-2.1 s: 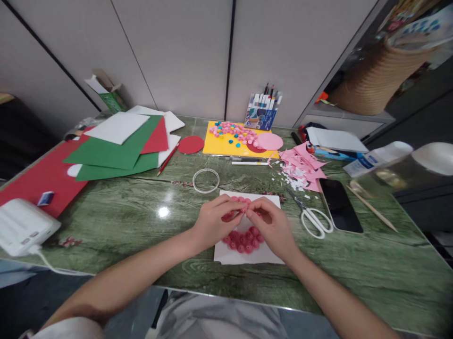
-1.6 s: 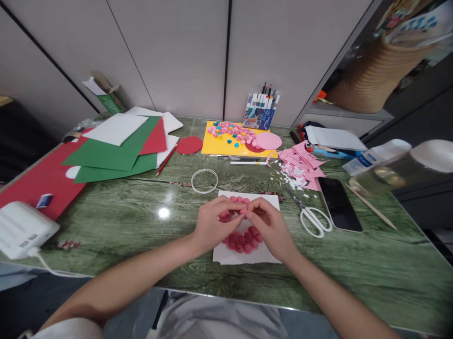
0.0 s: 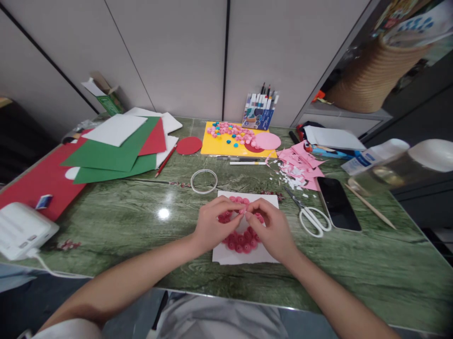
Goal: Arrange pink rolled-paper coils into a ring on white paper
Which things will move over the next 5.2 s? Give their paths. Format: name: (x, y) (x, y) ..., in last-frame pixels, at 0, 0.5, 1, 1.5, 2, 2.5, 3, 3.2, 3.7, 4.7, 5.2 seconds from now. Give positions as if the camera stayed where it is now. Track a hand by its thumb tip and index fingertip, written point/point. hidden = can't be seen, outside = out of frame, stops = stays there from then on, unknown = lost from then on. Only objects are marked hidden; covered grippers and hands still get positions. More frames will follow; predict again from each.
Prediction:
pink rolled-paper coil: (243, 212) (240, 205) (237, 205) (247, 212) (252, 214) (263, 198) (270, 194) (273, 194) (245, 219) stops
left hand: (242, 214)/(247, 208) (243, 210)/(244, 201) (236, 208)/(241, 194) (236, 216)/(248, 205) (239, 220)/(251, 212) (242, 232)/(250, 208) (246, 233)/(239, 209) (243, 232)/(236, 210) (234, 231)/(236, 217) (240, 236)/(242, 214) (242, 235)/(245, 216)
right hand: (248, 214)/(249, 217) (307, 185)/(307, 187) (289, 182)/(284, 181) (248, 212)/(249, 215) (253, 214)/(254, 218) (269, 199)/(270, 204) (274, 195)/(276, 201) (278, 194)/(279, 199) (249, 216)/(254, 222) (252, 207)/(259, 211) (263, 200)/(267, 203)

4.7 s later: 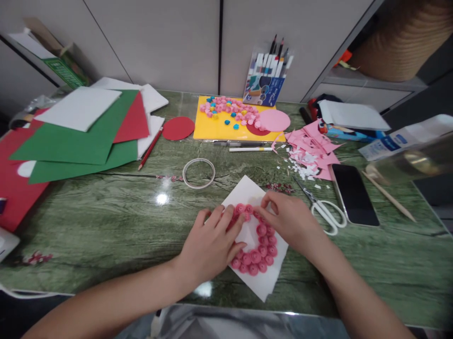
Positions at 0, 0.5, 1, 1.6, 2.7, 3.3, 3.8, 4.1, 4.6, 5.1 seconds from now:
thin white tape roll: (199, 173) (199, 173) (199, 173) (199, 173) (240, 190) (237, 187) (228, 174) (202, 164) stops
small piece of white tape: hidden hidden hidden hidden hidden (266, 208) (288, 178) (272, 184) (258, 207) (263, 202)
left hand: (244, 243)/(246, 215) (247, 243)/(249, 217) (242, 241)/(249, 219) (207, 188)/(206, 182) (261, 217)/(257, 210) (258, 218)/(253, 216) (243, 200)/(241, 196) (221, 180)/(223, 169) (253, 206)/(254, 208) (253, 211)/(249, 211)
right hand: (257, 206)/(265, 210) (273, 198)/(277, 201) (277, 198)/(279, 198) (279, 192)/(281, 193) (277, 211)/(278, 192) (271, 214)/(270, 214) (294, 183)/(288, 179) (282, 194)/(274, 185) (266, 213)/(255, 202) (271, 206)/(265, 200)

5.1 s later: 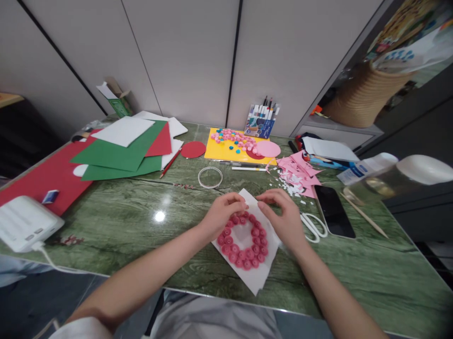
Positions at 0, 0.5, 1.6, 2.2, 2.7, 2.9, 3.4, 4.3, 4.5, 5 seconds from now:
pink rolled-paper coil: hidden hidden hidden hidden hidden hidden (255, 193) (250, 205) stops
small piece of white tape: (255, 202) (257, 211) hidden hidden hidden hidden (265, 198) (252, 207) hidden hidden
left hand: (247, 206)/(245, 207) (254, 212)/(256, 210) unknown
right hand: (260, 204)/(257, 200) (262, 208)/(262, 208) (299, 197)/(303, 199) (295, 200)/(298, 197) (294, 198)/(298, 195) (295, 196)/(298, 194) (271, 199)/(271, 202) (255, 208)/(256, 210) stops

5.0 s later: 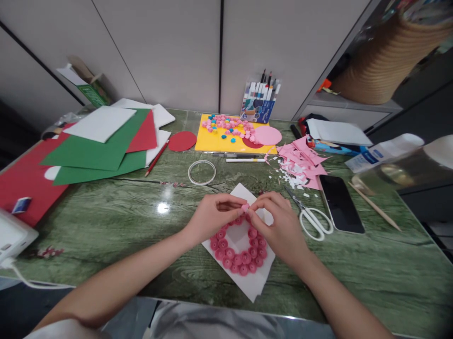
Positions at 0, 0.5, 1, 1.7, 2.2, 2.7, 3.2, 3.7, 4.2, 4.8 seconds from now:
pink rolled-paper coil: (246, 208) (245, 211) (243, 211) (231, 200) (238, 219) (235, 204) (232, 220) (238, 211) (242, 210) (242, 209)
left hand: (246, 211)/(248, 206) (245, 213)/(246, 208) (244, 213)/(245, 207) (234, 199)/(233, 189) (245, 221)/(241, 214) (239, 206)/(240, 195) (238, 226)/(234, 212) (241, 211)/(240, 206) (242, 212)/(243, 203) (243, 213)/(244, 205)
right hand: (251, 211)/(252, 214) (250, 212)/(251, 216) (250, 214)/(254, 216) (261, 202)/(263, 204) (257, 202)/(260, 205) (257, 202)/(260, 205) (257, 202)/(260, 206) (257, 204)/(259, 206) (252, 212)/(253, 209) (249, 214)/(249, 212)

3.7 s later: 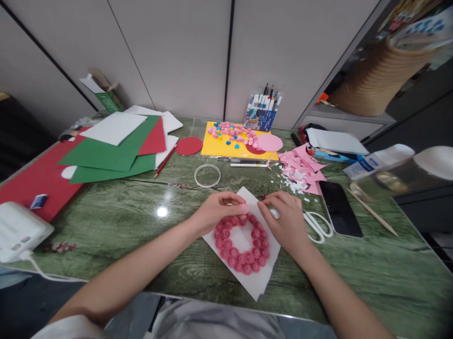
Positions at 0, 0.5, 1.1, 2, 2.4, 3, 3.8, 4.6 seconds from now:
right hand: (261, 205)/(263, 208) (257, 211)/(257, 209) (253, 214)/(254, 211) stops

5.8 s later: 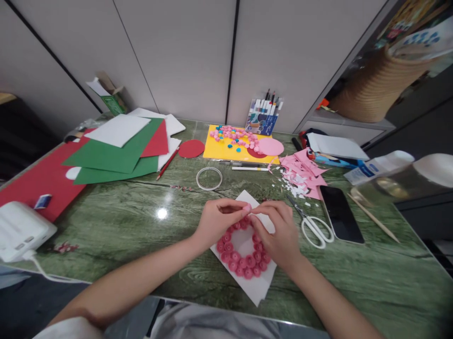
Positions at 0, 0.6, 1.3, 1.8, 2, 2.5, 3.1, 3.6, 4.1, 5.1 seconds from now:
pink rolled-paper coil: (248, 209) (247, 210) (247, 210) (249, 213) (249, 214) (250, 212) (248, 210) (246, 209) (255, 217) (260, 220)
left hand: (249, 210)/(248, 206) (249, 211)/(249, 207) (249, 211)/(248, 207) (249, 215)/(250, 211) (249, 215)/(250, 211) (250, 214)/(250, 210) (249, 213)/(248, 206) (248, 211)/(247, 205) (245, 224)/(258, 219) (247, 236)/(266, 234)
right hand: (254, 217)/(252, 213) (254, 217)/(252, 212) (249, 220)/(250, 220) (255, 215)/(255, 214) (255, 215)/(255, 215) (256, 215)/(257, 212) (278, 208)/(281, 208) (311, 185)/(308, 181) (259, 216)/(259, 219) (264, 218)/(264, 223)

